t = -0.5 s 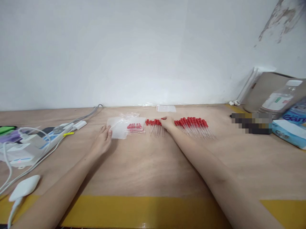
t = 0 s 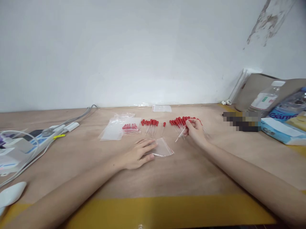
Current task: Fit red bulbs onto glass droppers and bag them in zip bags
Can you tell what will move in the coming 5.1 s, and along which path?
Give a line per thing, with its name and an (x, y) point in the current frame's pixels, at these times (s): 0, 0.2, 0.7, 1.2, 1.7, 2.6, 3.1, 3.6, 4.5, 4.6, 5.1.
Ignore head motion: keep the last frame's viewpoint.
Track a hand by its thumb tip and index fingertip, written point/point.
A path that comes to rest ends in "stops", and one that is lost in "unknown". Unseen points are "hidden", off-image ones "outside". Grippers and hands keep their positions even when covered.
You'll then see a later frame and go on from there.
clear zip bag: (160, 148) (159, 148) (161, 147) (161, 147) (161, 142) (161, 148) stops
glass dropper with red bulb: (182, 132) (180, 137) (170, 141) (171, 144) (171, 140) (165, 150) (163, 154) (163, 156) stops
glass dropper with red bulb: (164, 128) (164, 128) (164, 128) (164, 128) (164, 128) (164, 128) (164, 128) (167, 129) (183, 141) (179, 145) (167, 150)
left hand: (154, 157)/(160, 145) (153, 158)/(159, 147) (155, 155)/(161, 142) (150, 145)/(155, 138) (147, 140)/(145, 134) (154, 161)/(159, 150) (153, 160)/(158, 150) (152, 160)/(158, 153) (153, 160)/(159, 153) (153, 160)/(158, 148) (153, 160)/(157, 146)
right hand: (185, 120)/(188, 121) (184, 127)/(188, 128) (175, 136)/(178, 135) (175, 142)/(177, 140) (178, 137)/(178, 136) (172, 146)/(175, 151) (172, 149)/(174, 149) (172, 128)/(168, 127) (191, 140)/(185, 141) (184, 144)/(179, 144) (174, 148)/(171, 143)

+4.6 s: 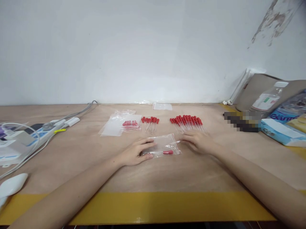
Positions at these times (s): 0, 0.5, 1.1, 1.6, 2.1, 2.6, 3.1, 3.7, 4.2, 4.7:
glass dropper with red bulb: (179, 142) (167, 147) (164, 149) (164, 148) (164, 147) hidden hidden hidden hidden hidden
glass dropper with red bulb: (157, 124) (157, 124) (157, 124) (177, 121) (174, 137) (164, 145) hidden hidden hidden hidden
glass dropper with red bulb: hidden hidden hidden hidden (155, 123) (155, 123) (155, 123) (156, 124) (184, 132) (166, 142)
left hand: (152, 157)/(158, 145) (152, 157)/(156, 143) (152, 157)/(148, 153) (152, 157)/(155, 145) (152, 156)/(155, 141) (153, 156)/(156, 142) (152, 157)/(156, 147) (152, 157)/(157, 147) (152, 156)/(156, 146) (153, 156)/(156, 141)
right hand: (184, 142)/(178, 142) (173, 145)/(171, 141) (158, 122)/(159, 123) (180, 113)/(184, 111) (179, 134)/(184, 132) (172, 144)/(171, 143) (167, 126)/(166, 125) (156, 118)/(156, 118) (190, 121)/(195, 122) (172, 142)/(175, 139)

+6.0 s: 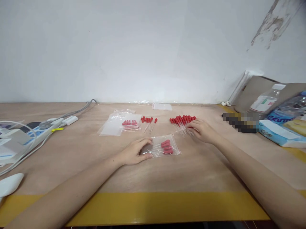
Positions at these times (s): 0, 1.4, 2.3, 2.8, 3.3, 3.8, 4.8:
clear zip bag: (162, 146) (161, 146) (161, 144) (156, 141) (131, 125) stops
clear zip bag: (112, 127) (112, 127) (112, 127) (112, 127) (112, 127) (114, 127) (159, 147)
glass dropper with red bulb: (183, 130) (165, 140) hidden hidden hidden hidden hidden
glass dropper with red bulb: (155, 123) (155, 123) (155, 123) (155, 123) (155, 123) (155, 123) (171, 124)
left hand: (152, 156)/(153, 146) (152, 156)/(156, 142) (152, 155)/(154, 140) (150, 135)/(154, 132) (132, 119)/(128, 107) (118, 123)/(113, 118) (147, 152)/(153, 141)
right hand: (189, 129)/(186, 129) (169, 138)/(172, 137) (167, 138)/(169, 140) (164, 141)/(160, 137) (169, 138)/(174, 138) (166, 140)/(167, 140) (169, 124)/(169, 126)

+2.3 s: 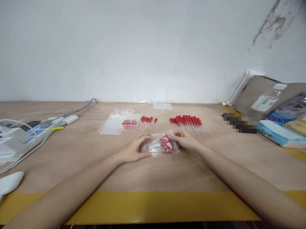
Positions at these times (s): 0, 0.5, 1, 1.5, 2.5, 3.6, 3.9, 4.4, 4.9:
clear zip bag: (161, 144) (156, 141) (131, 124) stops
clear zip bag: (112, 126) (112, 126) (112, 126) (114, 126) (158, 146) (160, 144) (160, 145) (165, 142) (164, 142)
glass dropper with red bulb: (155, 123) (155, 123) (155, 123) (155, 123) (171, 124) (169, 138) (168, 139) (164, 144) (163, 142)
left hand: (152, 154)/(154, 139) (150, 134)/(153, 131) (132, 118)/(128, 106) (118, 122)/(113, 117) (146, 151)/(153, 141) (150, 154)/(156, 140) (152, 153)/(158, 140) (150, 151)/(155, 142) (150, 150)/(151, 146)
right hand: (167, 137)/(169, 140) (164, 140)/(160, 137) (169, 138)/(174, 138) (166, 140)/(167, 139) (169, 124)/(169, 126) (172, 139)/(173, 136) (170, 142)/(170, 140) (171, 142)/(167, 140) (170, 126)/(169, 126)

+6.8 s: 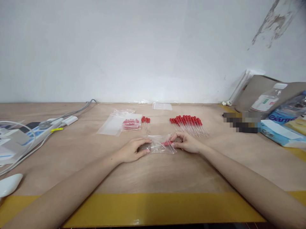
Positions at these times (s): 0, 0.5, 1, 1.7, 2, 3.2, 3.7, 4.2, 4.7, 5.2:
glass dropper with red bulb: (149, 123) (149, 123) (149, 123) (149, 123) (149, 123) (179, 124) (176, 136) (167, 142) hidden hidden
right hand: (172, 145)/(174, 143) (173, 146)/(168, 146) (173, 143)/(179, 150) (173, 137)/(174, 136) (157, 126)/(159, 123) (177, 123)/(180, 113) (179, 133)/(182, 131) (170, 141)/(169, 142) (171, 127)/(172, 126) (171, 120)/(172, 114)

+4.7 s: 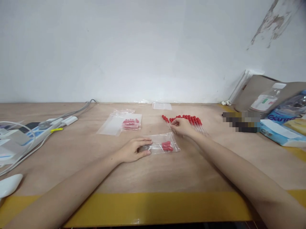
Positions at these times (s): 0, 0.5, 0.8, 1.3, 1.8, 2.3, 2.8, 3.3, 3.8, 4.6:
glass dropper with red bulb: (172, 123) (171, 119) (186, 130) (172, 136) (162, 142) hidden hidden hidden hidden hidden
glass dropper with red bulb: (169, 123) (169, 123) (169, 123) (169, 123) (169, 123) (170, 124) (180, 122) (174, 135) (166, 140) hidden
left hand: (150, 153)/(154, 142) (150, 153)/(154, 142) (150, 153)/(154, 143) (150, 151)/(154, 140) (150, 152)/(154, 140) (149, 152)/(154, 142) (149, 152)/(154, 142) (149, 152)/(153, 136) stops
right hand: (171, 127)/(172, 126) (171, 120)/(172, 114) (187, 125)/(193, 116) (175, 137)/(176, 134) (168, 139)/(171, 142) (169, 125)/(170, 121) (178, 121)/(183, 111) (179, 130)/(180, 129) (172, 140)/(174, 137) (167, 137)/(169, 136)

